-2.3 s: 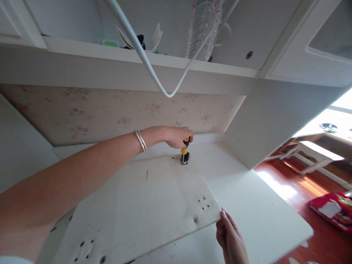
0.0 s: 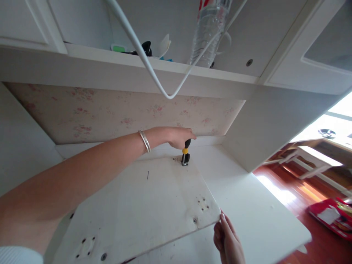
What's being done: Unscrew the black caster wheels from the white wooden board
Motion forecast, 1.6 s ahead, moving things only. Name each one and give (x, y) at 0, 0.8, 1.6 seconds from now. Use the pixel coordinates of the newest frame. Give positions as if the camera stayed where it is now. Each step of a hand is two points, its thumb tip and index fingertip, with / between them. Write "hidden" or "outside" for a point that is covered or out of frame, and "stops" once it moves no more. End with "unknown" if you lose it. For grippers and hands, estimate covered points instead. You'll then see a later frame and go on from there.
left hand: (186, 147)/(195, 141) (195, 146)/(180, 144) (201, 140)/(184, 144)
right hand: (221, 214)/(216, 211) (221, 215)/(216, 216) (224, 203)/(227, 199)

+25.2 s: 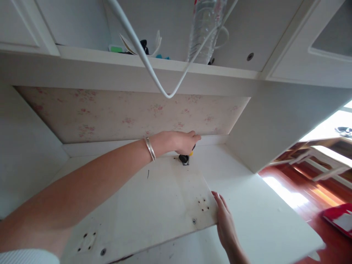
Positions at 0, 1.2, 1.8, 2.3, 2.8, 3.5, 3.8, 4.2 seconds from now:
left hand: (192, 149)/(197, 142) (192, 150)/(196, 144) (191, 147)/(194, 144) (194, 149)/(193, 144) (195, 150)/(191, 146) unknown
right hand: (215, 196)/(209, 193) (216, 200)/(210, 195) (216, 201)/(210, 195) (215, 201)/(211, 196) (214, 201)/(210, 196) (214, 200)/(211, 197) (215, 196)/(211, 194) (202, 156)/(210, 145)

